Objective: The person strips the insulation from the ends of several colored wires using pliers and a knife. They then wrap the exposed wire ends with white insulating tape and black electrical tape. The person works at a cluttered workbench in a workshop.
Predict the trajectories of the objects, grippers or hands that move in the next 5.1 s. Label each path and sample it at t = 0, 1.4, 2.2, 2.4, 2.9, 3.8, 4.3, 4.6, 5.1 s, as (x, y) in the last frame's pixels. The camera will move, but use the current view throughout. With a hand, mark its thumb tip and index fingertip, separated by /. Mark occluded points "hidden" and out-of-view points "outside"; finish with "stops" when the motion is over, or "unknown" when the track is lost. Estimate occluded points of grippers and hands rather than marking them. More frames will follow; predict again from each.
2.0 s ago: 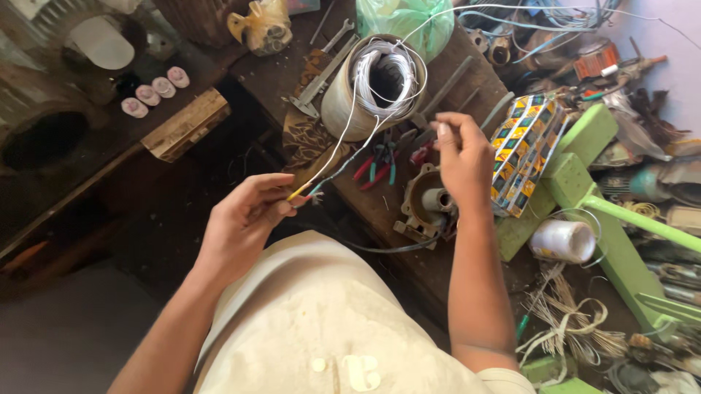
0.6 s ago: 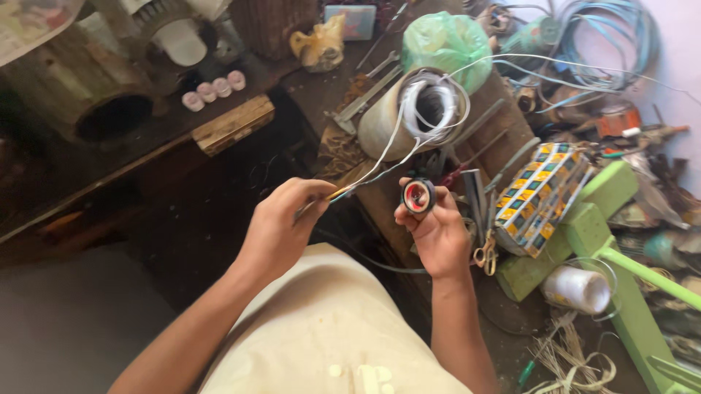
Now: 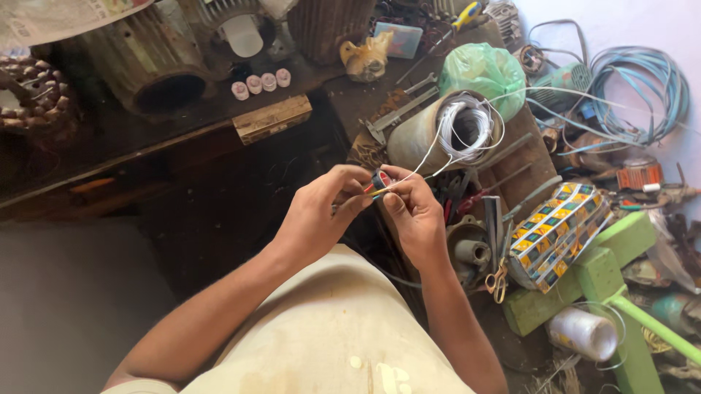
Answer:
bunch of colored and white motor lead wires: (396, 184) (386, 175) (382, 179) (376, 164) (383, 165) (376, 164) stops
black electrical tape roll with red core: (380, 181) (364, 149) (358, 164) (356, 142) (368, 180) (365, 170) (356, 147) (367, 175) (364, 157)
left hand: (368, 198)/(365, 177) (363, 163)/(354, 172) (360, 179)/(354, 172) (357, 155)/(348, 171) (348, 174)/(346, 169) (348, 164)/(346, 165) (359, 149)/(354, 165) (348, 164)/(345, 159) (362, 155)/(355, 161)
right hand: (388, 197)/(386, 192) (369, 210)/(366, 195) (370, 194)/(373, 163) (365, 187)/(370, 169) (374, 189)/(368, 179) (379, 183)/(381, 171) (376, 161)/(384, 158) (382, 168)/(388, 158) (372, 169)/(381, 163)

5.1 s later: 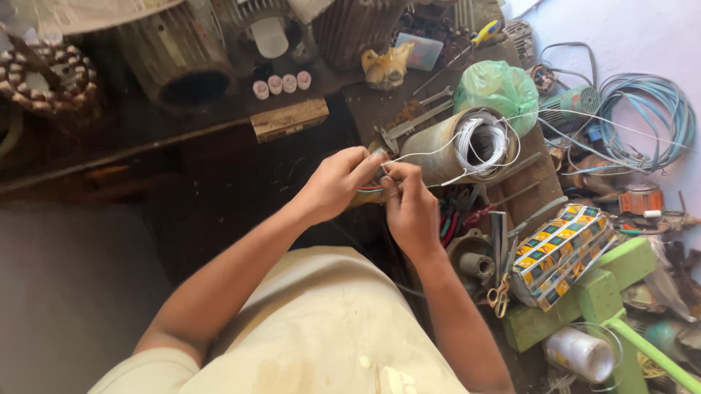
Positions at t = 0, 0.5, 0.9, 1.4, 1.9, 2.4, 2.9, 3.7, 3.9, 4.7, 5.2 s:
bunch of colored and white motor lead wires: (392, 175) (397, 173) (384, 186) (394, 173) (407, 180) (393, 192) (388, 187) (397, 177) stops
black electrical tape roll with red core: (379, 164) (387, 159) (384, 160) (376, 183) (367, 193) (402, 229) (413, 215) stops
large brass-handled scissors: (505, 278) (505, 278) (505, 278) (505, 278) (505, 278) (505, 278) (505, 278) (505, 281) (501, 288) (488, 317) (452, 316)
left hand: (379, 162)/(370, 168) (380, 160)/(370, 173) (373, 183)/(369, 171) (379, 168)/(368, 164) (372, 181)/(375, 177) (360, 159)/(374, 191) (352, 180)/(363, 171) (482, 275)/(487, 270) (524, 281)/(531, 261) (526, 275)/(523, 251) (527, 259)/(518, 252)
right hand: (388, 177)/(397, 172) (398, 171)/(405, 167) (410, 171)/(413, 153) (384, 185)/(385, 177) (373, 198)/(376, 186) (390, 241)/(404, 215) (410, 210)/(425, 200) (491, 288)/(503, 290) (491, 291)/(505, 291) (456, 322)/(448, 325) (442, 348)/(418, 350)

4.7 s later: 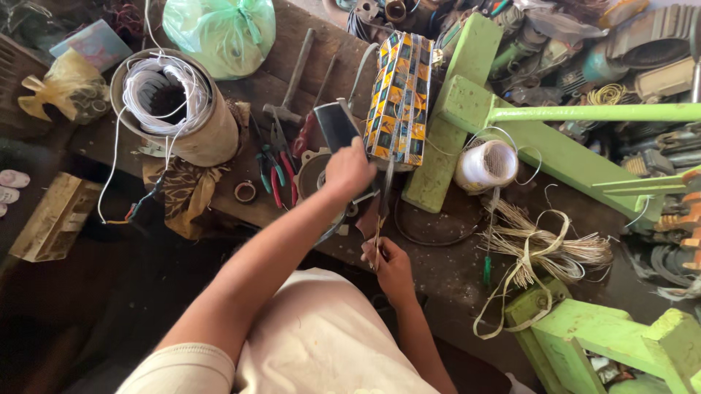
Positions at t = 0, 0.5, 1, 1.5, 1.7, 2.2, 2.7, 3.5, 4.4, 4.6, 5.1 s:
large brass-handled scissors: (382, 213) (348, 243) (328, 228) (328, 220) (328, 217) (326, 225) (326, 217) (328, 210) (329, 181) (339, 147) (337, 200)
dark gray sheet of rubber insulating tape: (343, 137) (334, 144) (320, 144) (316, 154) (317, 155) (318, 160) (322, 170) (321, 177) (319, 175) (322, 160) (297, 166)
left hand: (380, 152)/(363, 132) (348, 144)/(345, 142) (327, 149)/(324, 132) (322, 159)/(318, 141) (321, 161)/(318, 142) (313, 162)/(307, 137) (314, 166)/(307, 141) (315, 163)/(308, 136) (319, 146)/(313, 113) (332, 132)/(328, 95) (287, 98)/(289, 100)
right hand: (364, 241)/(363, 248) (359, 278)/(354, 291) (326, 257)/(324, 274) (326, 245)/(323, 263) (323, 243)/(322, 261) (320, 253)/(327, 270) (320, 245)/(326, 262) (323, 232)/(329, 251) (321, 200)/(327, 220) (327, 163)/(328, 188) (341, 227)/(334, 239)

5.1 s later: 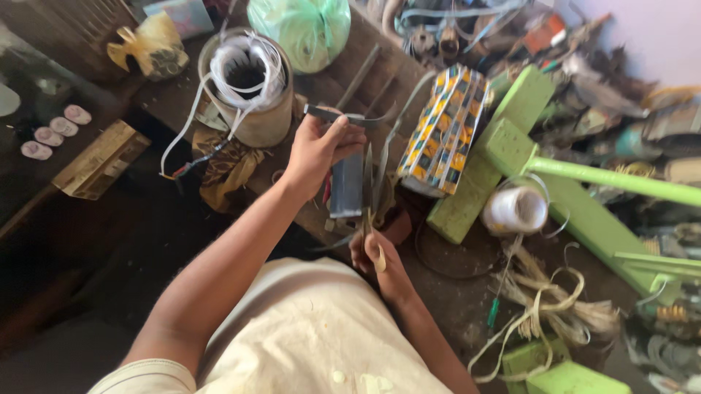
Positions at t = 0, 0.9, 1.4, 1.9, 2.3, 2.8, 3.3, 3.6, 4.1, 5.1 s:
large brass-handled scissors: (368, 208) (348, 164) (383, 157) stops
narrow gray strip of insulating tape: (342, 118) (314, 134) (316, 211) (296, 224) (250, 208) (226, 207) (201, 215) (195, 215) (197, 217) (264, 206)
left hand: (357, 100)/(356, 103) (327, 111)/(325, 112) (314, 200)/(314, 193) (282, 233)/(286, 229) (240, 209)/(252, 214) (214, 207)/(228, 213) (190, 216)/(205, 220) (182, 217)/(198, 221) (189, 221)/(194, 216) (172, 217)/(166, 197)
right hand: (369, 234)/(356, 244) (333, 184)/(333, 206) (346, 201)/(347, 185) (306, 222)/(305, 209) (254, 215)/(252, 203) (231, 215)/(228, 203) (205, 225)/(203, 212) (200, 226)/(197, 213) (198, 229)/(203, 213) (286, 227)/(280, 222)

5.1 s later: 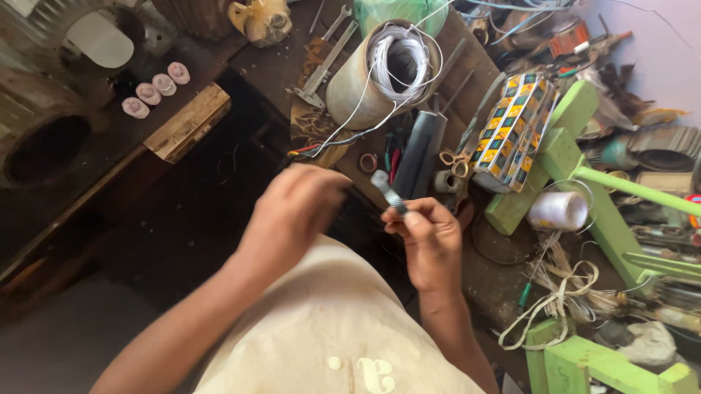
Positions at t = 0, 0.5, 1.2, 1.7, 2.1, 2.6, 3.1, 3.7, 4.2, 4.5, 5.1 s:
bunch of colored and white motor lead wires: (326, 141) (326, 141) (326, 141) (326, 141) (326, 141) (322, 143) (336, 164) (356, 151) (349, 155) stops
narrow gray strip of insulating tape: (390, 194) (385, 192) (397, 196) (405, 210) (391, 217) (384, 208) (361, 196) (404, 180) (355, 186) (357, 190) (337, 186)
left hand: (337, 202)/(339, 183) (385, 228)/(385, 208) (399, 230)/(399, 214) (402, 222)/(397, 216) (364, 215)/(359, 207) (314, 171)/(302, 160) (317, 160)/(304, 178) (328, 174)/(336, 154) (328, 169)/(329, 143) (329, 169)/(333, 154) (333, 175)/(339, 157)
right hand: (412, 215)/(406, 211) (393, 221)/(390, 215) (398, 218)/(402, 212) (409, 224)/(407, 219) (428, 219)/(423, 209) (385, 210)/(382, 198) (376, 150)/(363, 151) (424, 144)/(414, 135) (347, 166)/(344, 159) (344, 170)/(341, 163) (346, 169)/(347, 167)

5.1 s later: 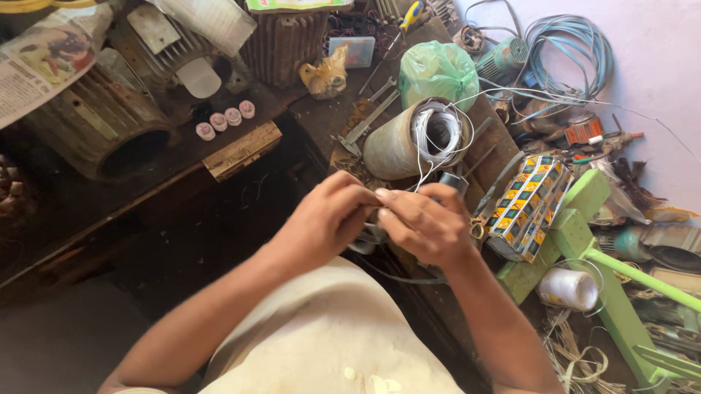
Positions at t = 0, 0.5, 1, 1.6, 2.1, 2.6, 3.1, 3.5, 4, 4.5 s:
narrow gray strip of insulating tape: (371, 224) (375, 165) (389, 196) (383, 149) (385, 193) (383, 147) (387, 197) (393, 152) (394, 184) (384, 203)
left hand: (369, 215)/(377, 200) (365, 215)/(370, 202) (375, 204)/(379, 197) (373, 205)/(374, 184) (377, 196)/(381, 191) (365, 206)/(371, 187) (384, 196)/(393, 192) (371, 214)/(376, 194) (381, 199)/(383, 188) (373, 208)/(372, 195)
right hand: (381, 211)/(384, 209) (381, 174)/(386, 180) (400, 188)/(396, 174) (390, 169)/(391, 163) (398, 186)/(395, 178) (391, 170)/(387, 161) (397, 185)/(396, 180) (382, 171)/(385, 160) (407, 186)/(409, 172) (385, 177)/(382, 176)

